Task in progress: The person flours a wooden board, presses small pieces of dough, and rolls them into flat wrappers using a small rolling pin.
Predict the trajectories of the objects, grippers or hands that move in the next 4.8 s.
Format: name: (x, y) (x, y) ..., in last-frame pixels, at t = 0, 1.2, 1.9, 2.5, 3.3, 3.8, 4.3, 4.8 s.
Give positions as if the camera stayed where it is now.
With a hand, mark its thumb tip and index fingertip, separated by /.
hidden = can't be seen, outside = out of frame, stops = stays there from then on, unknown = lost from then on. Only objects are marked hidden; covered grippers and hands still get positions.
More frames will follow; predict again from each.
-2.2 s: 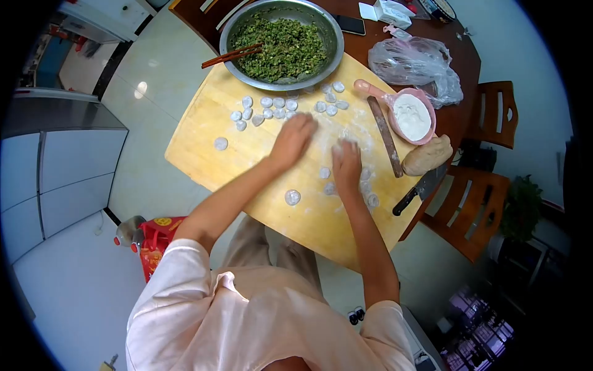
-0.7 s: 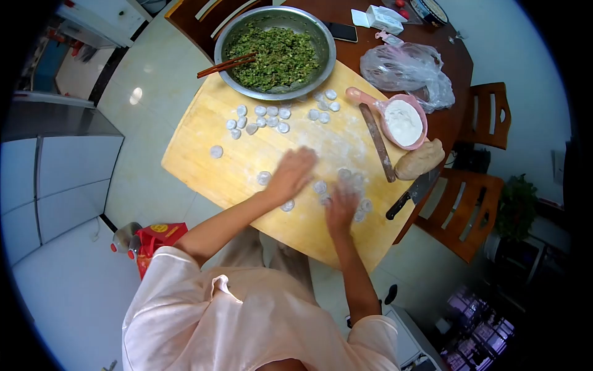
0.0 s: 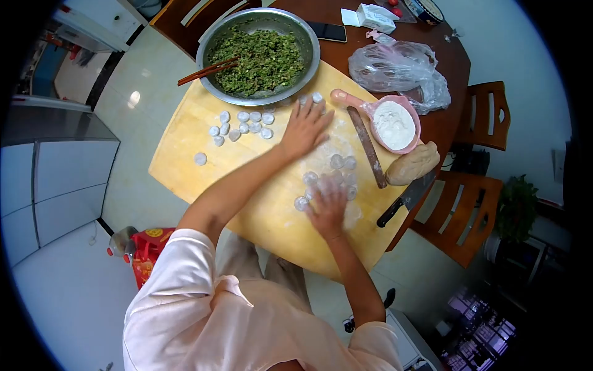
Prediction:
small dough piece: hidden (268, 147) (268, 147) (268, 147) (268, 147) (268, 147) (271, 168) hidden
small dough piece: hidden (266, 162) (276, 179) (285, 194) hidden hidden hidden hidden
small dough piece: (302, 203) (267, 206) hidden hidden hidden hidden hidden hidden
left hand: (328, 135)/(332, 112) (286, 207)/(288, 189) (262, 167)/(267, 160) (287, 200)/(288, 188) (262, 169)/(262, 157) (262, 173)/(264, 157) (269, 173)/(274, 158) (260, 176)/(263, 154)
right hand: (308, 204)/(313, 185) (321, 204)/(321, 190) (281, 171)/(292, 153) (298, 168)/(299, 154) (278, 168)/(282, 147) (281, 160)/(295, 143) (285, 160)/(292, 140) (278, 155)/(289, 139)

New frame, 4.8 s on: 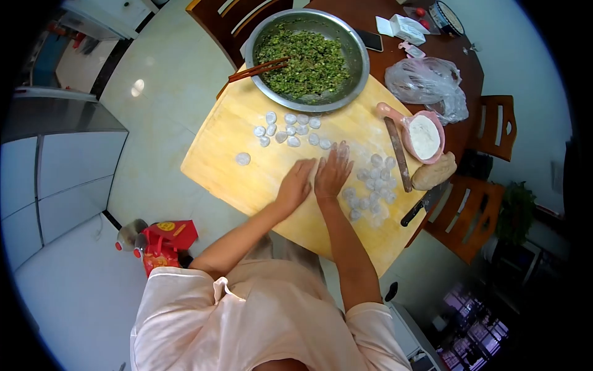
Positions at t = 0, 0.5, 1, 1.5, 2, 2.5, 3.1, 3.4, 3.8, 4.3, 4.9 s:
small dough piece: (281, 136) (281, 136) (281, 136) (281, 136) (281, 136) (281, 136) (281, 136) (297, 158) (318, 186) hidden hidden
small dough piece: (291, 130) (291, 130) (291, 130) (291, 130) (291, 130) (302, 161) hidden hidden hidden hidden hidden
small dough piece: (294, 141) (294, 141) (305, 160) (315, 178) hidden hidden hidden hidden hidden hidden hidden
left hand: (308, 180)/(315, 159) (320, 159)/(320, 154) (299, 162)/(298, 147) (312, 183)/(317, 170) (291, 161)/(293, 144) (299, 163)/(302, 156) (282, 163)/(281, 148) (284, 142)/(285, 139) (323, 193)/(323, 182) (266, 149)/(263, 138) (318, 178)/(318, 168)
right hand: (322, 159)/(333, 144) (327, 161)/(333, 144) (320, 156)/(332, 141) (329, 161)/(330, 145) (311, 158)/(325, 143) (313, 166)/(318, 146) (314, 163)/(328, 147) (312, 159)/(327, 141) (332, 166)/(335, 150) (308, 156)/(324, 139) (341, 163)/(348, 150)

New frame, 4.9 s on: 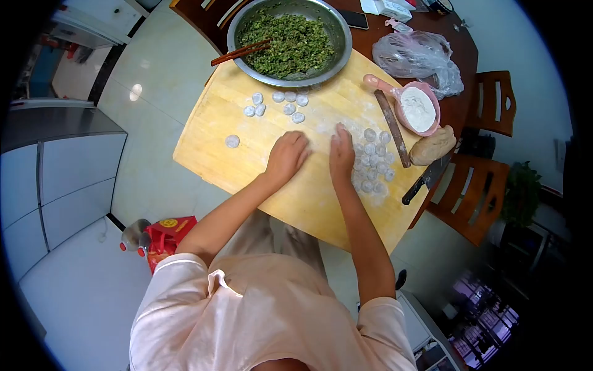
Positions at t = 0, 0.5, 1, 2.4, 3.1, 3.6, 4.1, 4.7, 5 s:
small dough piece: hidden hidden hidden hidden hidden (284, 123) (295, 141) (309, 164) hidden
left hand: (308, 154)/(307, 143) (334, 153)/(333, 129) (355, 169)/(358, 159) (332, 107)/(330, 88) (304, 120)/(302, 112) (322, 178)/(328, 163) (292, 134)/(297, 121) (306, 175)/(308, 159) (260, 156)/(253, 143)
right hand: (331, 138)/(338, 125) (382, 164)/(370, 156) (384, 147)/(360, 136) (340, 169)/(337, 158) (328, 178)/(323, 164) (333, 148)/(333, 134) (307, 145)/(315, 125) (316, 139)/(317, 124) (301, 137)/(312, 118)

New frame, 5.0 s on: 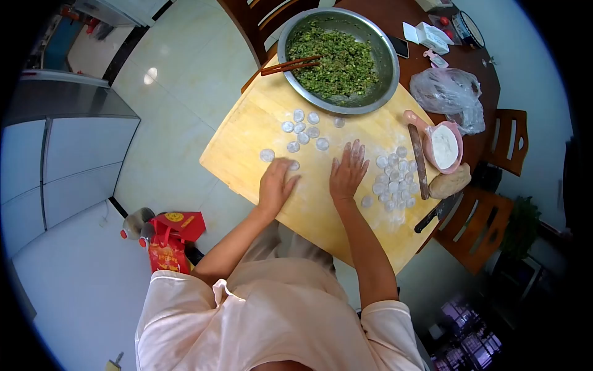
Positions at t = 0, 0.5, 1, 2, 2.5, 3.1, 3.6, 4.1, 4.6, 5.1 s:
small dough piece: (322, 144) (322, 144) (322, 144) (322, 144) (320, 170) hidden hidden hidden hidden hidden
small dough piece: (294, 165) (344, 195) hidden hidden hidden hidden hidden hidden hidden hidden
small dough piece: (303, 137) (303, 137) (303, 137) (303, 137) (303, 137) (303, 137) (332, 187) hidden hidden hidden
small dough piece: (313, 132) (313, 132) (313, 132) (313, 132) (313, 132) (313, 132) (313, 132) (313, 132) (322, 160) hidden
left hand: (298, 177)/(293, 163) (342, 198)/(347, 190) (301, 172)/(296, 159) (313, 166)/(321, 148) (324, 184)/(326, 170) (303, 163)/(300, 145) (332, 190)/(337, 175) (314, 154)/(319, 137) (323, 167)/(320, 159) (328, 187)/(330, 177)
right hand: (334, 161)/(349, 144) (353, 171)/(354, 155) (332, 166)/(347, 148) (333, 160)/(347, 142) (343, 165)/(347, 147) (332, 155)/(343, 139) (352, 165)/(348, 149) (334, 158)/(347, 142) (342, 165)/(345, 149) (341, 156)/(346, 145)

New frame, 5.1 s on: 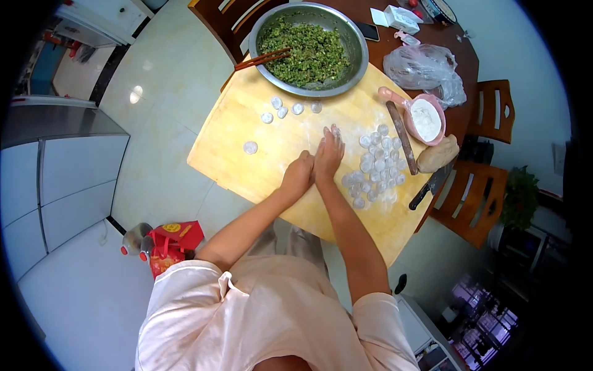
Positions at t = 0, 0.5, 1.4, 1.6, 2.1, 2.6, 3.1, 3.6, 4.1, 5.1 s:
small dough piece: (297, 109) (297, 109) (297, 109) (297, 109) (297, 109) (297, 109) (297, 109) (297, 109) (297, 125) (297, 160)
small dough piece: (316, 108) (316, 108) (316, 108) (316, 108) (316, 108) (323, 135) (330, 162) hidden hidden hidden
left hand: (313, 171)/(313, 161) (271, 122)/(270, 113) (342, 158)/(344, 134) (342, 154)/(344, 132) (369, 182)/(366, 179) (327, 117)/(327, 106) (325, 159)/(330, 160) (326, 169)/(330, 160) (296, 121)/(298, 111) (295, 166)/(294, 156)
right hand: (322, 140)/(326, 129) (301, 135)/(315, 119) (395, 164)/(384, 157) (401, 158)/(383, 150) (389, 146)/(373, 140) (337, 199)/(333, 187) (345, 175)/(345, 164) (353, 157)/(349, 149) (312, 139)/(320, 119) (316, 157)/(309, 142)

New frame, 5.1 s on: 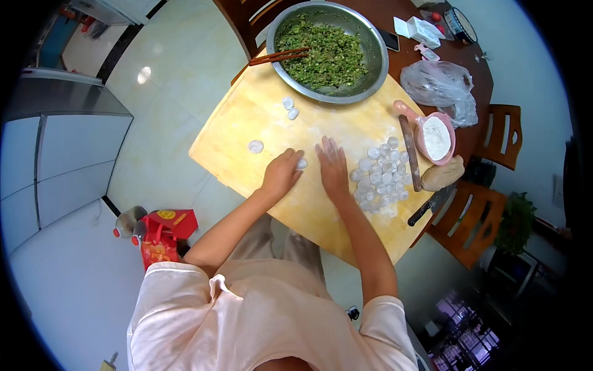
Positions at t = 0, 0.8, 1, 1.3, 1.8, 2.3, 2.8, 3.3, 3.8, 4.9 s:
small wooden rolling pin: (410, 152) (410, 152) (410, 152) (410, 152) (410, 152) (410, 152) (410, 152) (410, 152) (411, 147) (369, 192)
small dough piece: (288, 103) (288, 103) (288, 103) (288, 103) (288, 103) (288, 103) hidden hidden hidden (326, 174)
small dough piece: (293, 113) (293, 113) (299, 132) (308, 160) hidden hidden hidden hidden hidden hidden
left hand: (300, 171)/(300, 161) (292, 133)/(293, 118) (299, 117)/(299, 114) (309, 165)/(309, 154) (341, 152)/(343, 127) (352, 135)/(350, 119) (295, 111)/(295, 97) (320, 146)/(314, 131) (330, 135)/(328, 112) (335, 132)/(356, 137)
right hand: (323, 163)/(317, 147) (310, 141)/(321, 121) (309, 139)/(319, 119) (330, 156)/(331, 138) (364, 204)/(372, 187) (354, 172)/(361, 152) (337, 183)/(336, 168) (388, 192)/(399, 181) (411, 172)/(418, 160) (359, 198)/(374, 195)

